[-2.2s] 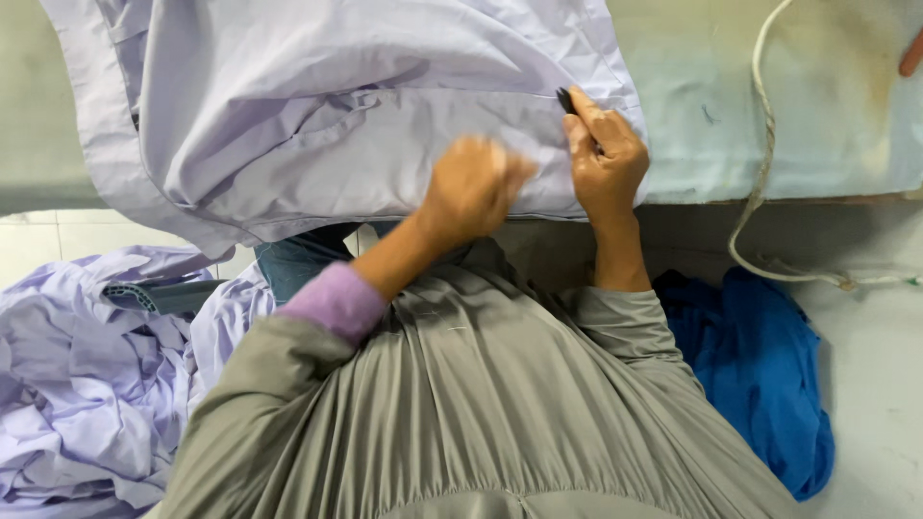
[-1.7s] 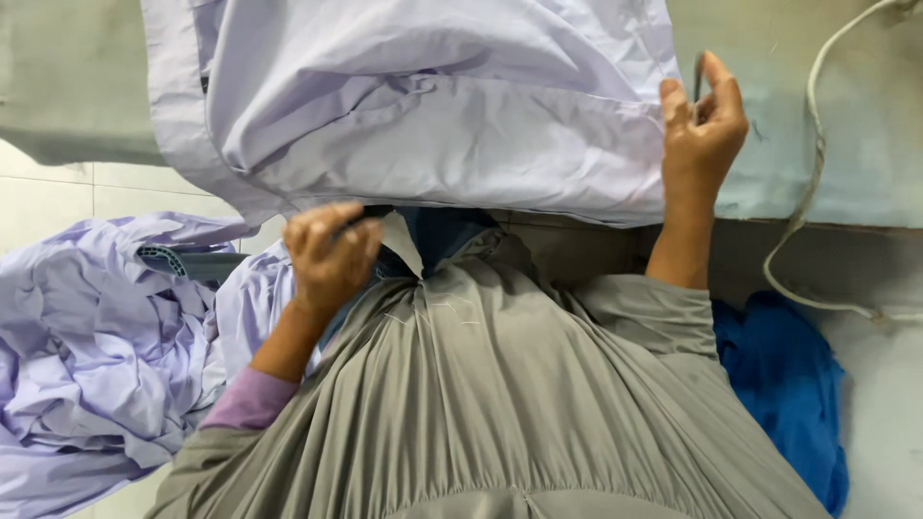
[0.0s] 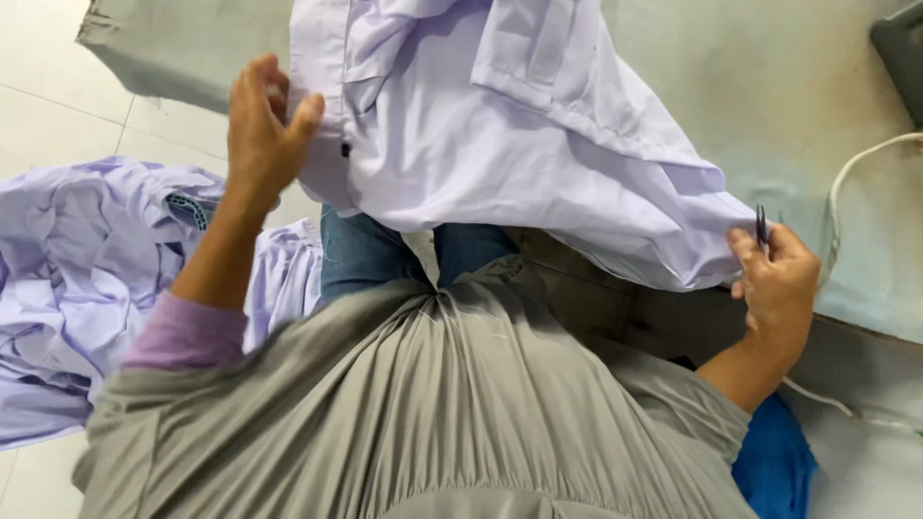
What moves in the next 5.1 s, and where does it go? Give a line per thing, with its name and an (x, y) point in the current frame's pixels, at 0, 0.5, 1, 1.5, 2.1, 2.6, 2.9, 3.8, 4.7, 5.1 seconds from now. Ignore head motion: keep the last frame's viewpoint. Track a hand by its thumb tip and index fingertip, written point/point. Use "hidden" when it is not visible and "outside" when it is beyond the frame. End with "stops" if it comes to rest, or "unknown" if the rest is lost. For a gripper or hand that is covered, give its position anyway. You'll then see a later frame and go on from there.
lavender collared shirt: (498, 137) (628, 53) outside (532, 113) (548, 117) (542, 108) (571, 100) (526, 75) (568, 68) (568, 85)
black thread snips: (763, 235) hidden hidden hidden hidden (862, 173) (598, 169) (663, 3) (666, 16) (747, 113)
left hand: (312, 96)/(288, 83) outside (210, 47)/(195, 45) (358, 210)/(332, 247) (330, 217)/(337, 205) (342, 185)/(343, 164) (369, 146)/(360, 143) (485, 69)/(491, 59) (551, 57)/(564, 14) (575, 52)/(579, 16)

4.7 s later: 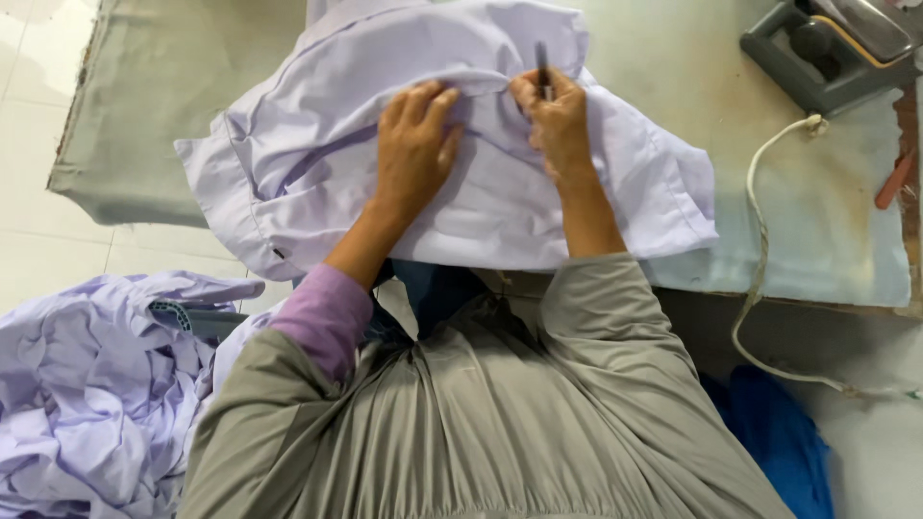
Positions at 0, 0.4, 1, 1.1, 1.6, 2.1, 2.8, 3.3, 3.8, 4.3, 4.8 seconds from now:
lavender collared shirt: (469, 137) (473, 150) (448, 156) (444, 162) (406, 182) (409, 205) (404, 220) (406, 208) (408, 196) (374, 223) (402, 205)
black thread snips: (544, 78) (604, 153) (535, 83) (545, 95) (461, 199) (507, 281) (493, 273) (431, 278) (320, 165) (395, 139) (497, 148)
left hand: (454, 129)/(453, 95) (475, 121)/(469, 93) (403, 113)/(394, 116) (389, 132)/(379, 140) (391, 220)/(389, 207) (383, 231)/(382, 220) (372, 239)/(371, 220) (372, 228)/(366, 212) (251, 288)/(237, 280) (245, 217)/(238, 181) (228, 264)/(256, 249)
right hand: (512, 86)/(517, 94) (558, 168)/(559, 188) (534, 91)/(536, 91) (538, 105)/(543, 108) (440, 211)/(439, 185) (479, 279)/(489, 297) (460, 278)/(480, 294) (414, 298)/(446, 299) (307, 173)/(294, 158) (371, 166)/(380, 164) (489, 194)/(516, 169)

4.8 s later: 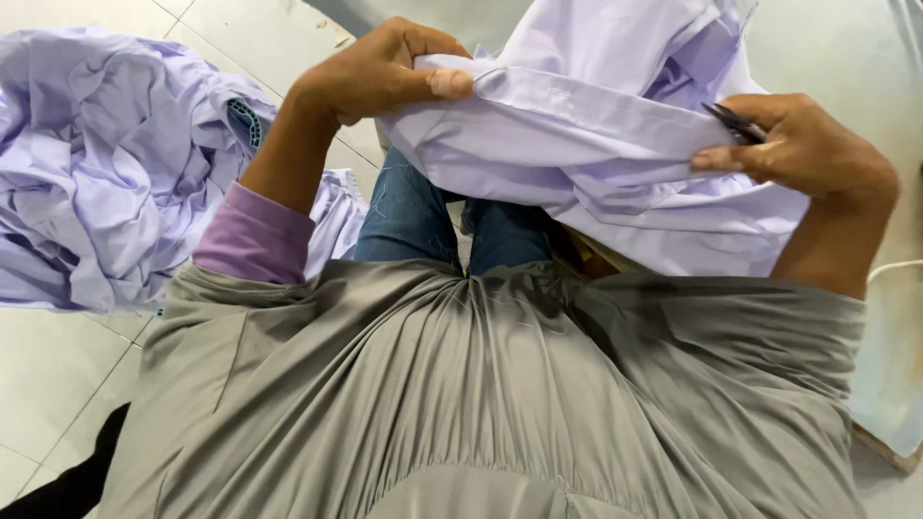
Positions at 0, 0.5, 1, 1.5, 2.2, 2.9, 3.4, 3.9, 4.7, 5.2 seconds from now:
lavender collared shirt: (620, 130) (690, 148) (663, 147) (658, 141) (648, 136) (650, 141) (649, 141) (658, 141) stops
black thread snips: (740, 127) (621, 151) (610, 167) (600, 163) (590, 194) (569, 188) (567, 196) (598, 201) (594, 234) (581, 195)
left hand: (471, 88)/(476, 91) (541, 169)/(544, 150) (545, 181)/(546, 168) (544, 191)/(539, 186) (515, 156)/(524, 150) (531, 185)/(543, 178) (531, 187)/(540, 174) (545, 200)/(554, 190) (541, 172)/(552, 168) (547, 180)/(558, 176)
right hand: (695, 167)/(743, 157) (584, 138)/(585, 134) (565, 159)/(568, 162) (558, 164)/(561, 170) (571, 207)/(581, 185) (552, 187)/(564, 181) (553, 197)/(563, 197) (563, 184)/(568, 183) (552, 231)/(564, 203) (566, 193)/(579, 187)

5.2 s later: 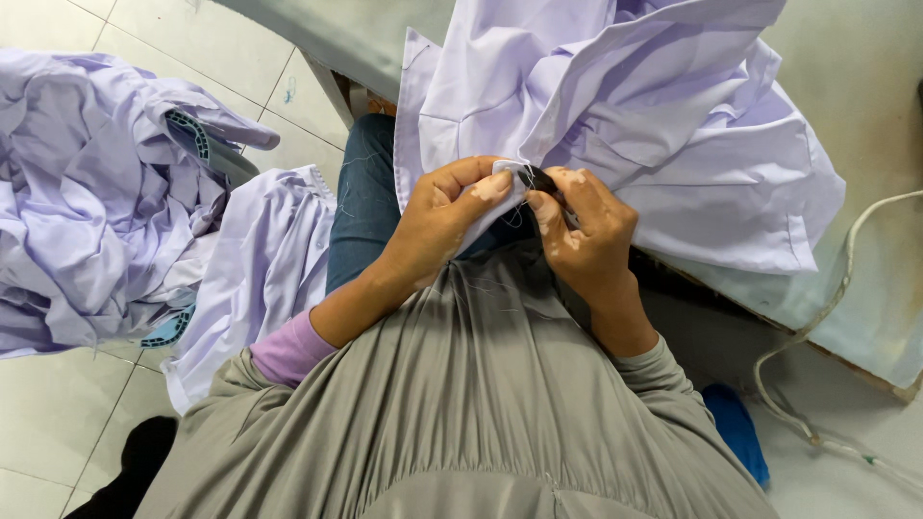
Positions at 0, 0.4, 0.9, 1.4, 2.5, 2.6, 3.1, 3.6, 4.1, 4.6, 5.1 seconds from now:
black thread snips: (545, 186) (554, 190) (551, 191) (584, 238) (561, 167) (576, 204) (525, 196) (541, 177) (546, 188) (565, 189) (571, 204)
left hand: (505, 176)/(518, 167) (511, 175)/(523, 165) (511, 189)/(518, 173) (492, 186)/(503, 175) (487, 195)/(498, 165) (466, 182)/(471, 147) (492, 204)/(487, 187) (489, 194)/(480, 124) (492, 201)/(514, 167) (483, 200)/(500, 174) (481, 191)/(493, 175)
right hand: (529, 187)/(543, 177) (538, 191)/(547, 182) (542, 194)/(543, 190) (519, 225)/(527, 235) (515, 180)/(518, 186) (515, 212)/(518, 216) (501, 208)/(507, 189) (521, 176)/(537, 166) (527, 191)/(540, 182) (534, 188)/(544, 176) (533, 189)/(530, 204)

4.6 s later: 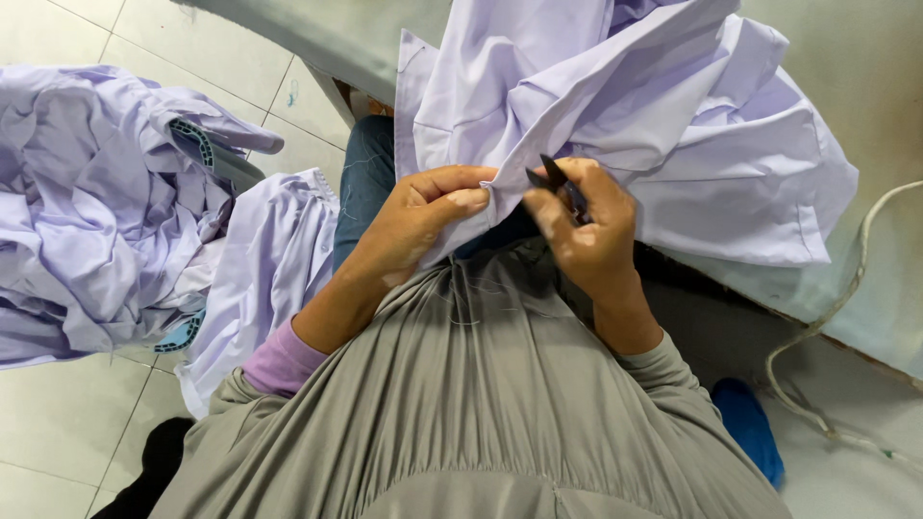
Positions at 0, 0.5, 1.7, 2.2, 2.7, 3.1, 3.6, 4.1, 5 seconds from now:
lavender collared shirt: (627, 108) (630, 114) (602, 87) (655, 65) (558, 99) (585, 97) (619, 122) (641, 133) (661, 127)
black thread snips: (562, 189) (570, 203) (790, 54) hidden hidden hidden (658, 154) (680, 276) (725, 121)
right hand: (530, 189)/(541, 176) (530, 189)/(528, 204) (763, 60)/(754, 55) unknown

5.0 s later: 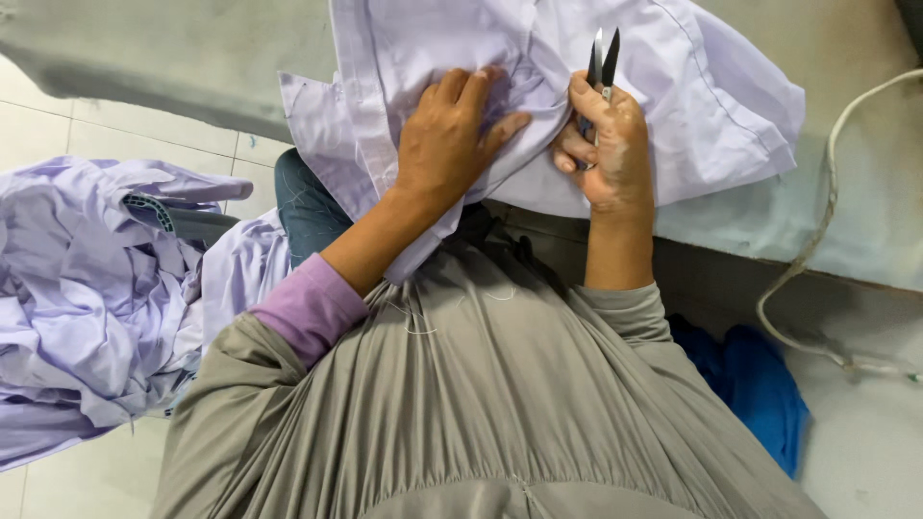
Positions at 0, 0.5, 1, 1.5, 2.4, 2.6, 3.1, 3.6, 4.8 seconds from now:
lavender collared shirt: (541, 101) (548, 92) (539, 86) (531, 79) (493, 119) (481, 116) (476, 113) stops
black thread snips: (600, 79) (624, 83) (595, 134) (504, 130) (407, 193) (390, 197) (370, 204) (388, 157) (410, 192)
left hand: (523, 115)/(496, 77) (475, 87)/(466, 106) (459, 113)/(462, 124) (479, 143)/(483, 148) (366, 206)/(362, 174) (369, 212)/(361, 176) (366, 219)/(360, 182) (344, 127)/(358, 105) (389, 219)/(394, 170)
right hand: (574, 76)/(578, 97) (595, 83)/(593, 100) (585, 140)/(592, 81) (516, 144)/(503, 115) (414, 202)/(397, 179) (400, 205)/(375, 185) (383, 207)/(355, 193) (402, 169)/(379, 144) (419, 197)/(392, 179)

